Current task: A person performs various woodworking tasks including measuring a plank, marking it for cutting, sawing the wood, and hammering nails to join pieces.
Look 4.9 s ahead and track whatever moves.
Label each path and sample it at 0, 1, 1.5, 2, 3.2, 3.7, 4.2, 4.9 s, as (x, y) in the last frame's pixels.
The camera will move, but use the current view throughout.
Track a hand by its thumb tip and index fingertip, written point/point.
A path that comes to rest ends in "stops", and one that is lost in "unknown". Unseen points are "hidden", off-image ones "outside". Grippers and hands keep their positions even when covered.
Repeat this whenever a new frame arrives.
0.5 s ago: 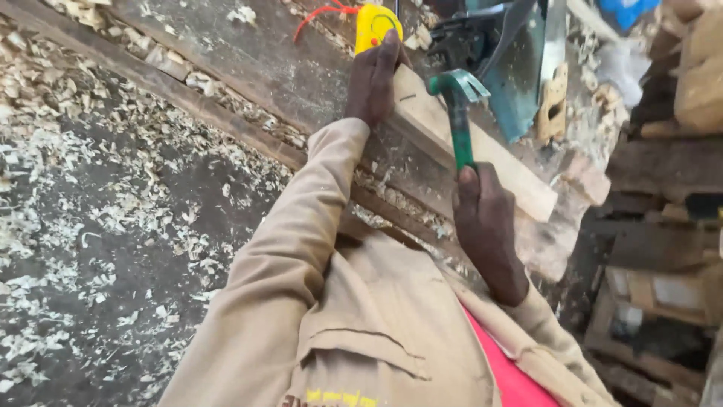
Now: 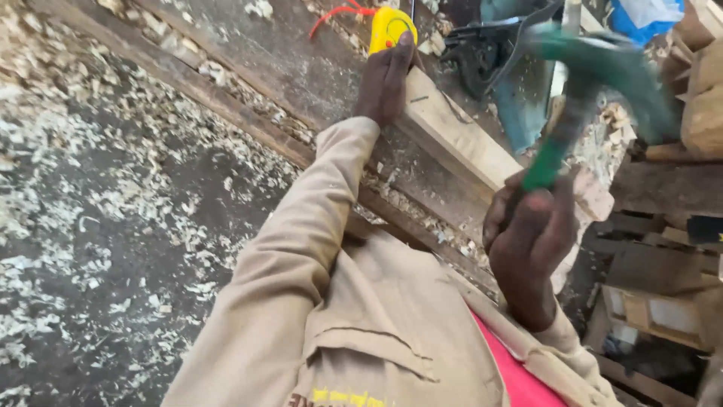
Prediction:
green claw hammer: (561, 138) (486, 144) (581, 166) (560, 205) (530, 84) (528, 73) (524, 95) (476, 132)
left hand: (407, 40)/(418, 80) (408, 44)/(425, 77) (410, 40)/(427, 74) (409, 41)/(421, 77) (451, 91)/(439, 66) (411, 81)/(413, 71) (420, 49)/(419, 74) (423, 51)/(411, 74)
right hand: (519, 192)/(490, 201) (485, 179)/(464, 197) (512, 201)/(482, 202) (522, 220)/(498, 209) (497, 102)/(492, 118) (506, 89)/(496, 111) (513, 119)/(486, 137) (476, 170)/(465, 194)

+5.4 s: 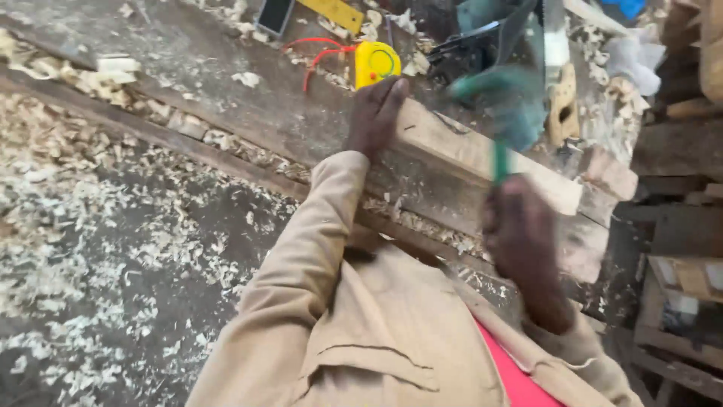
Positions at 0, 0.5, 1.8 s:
green claw hammer: (502, 149) (586, 145) (438, 164)
left hand: (400, 81)/(396, 100) (401, 78)/(394, 100) (389, 71)/(390, 95)
right hand: (499, 183)/(484, 209) (526, 207)/(500, 204) (467, 200)/(459, 198)

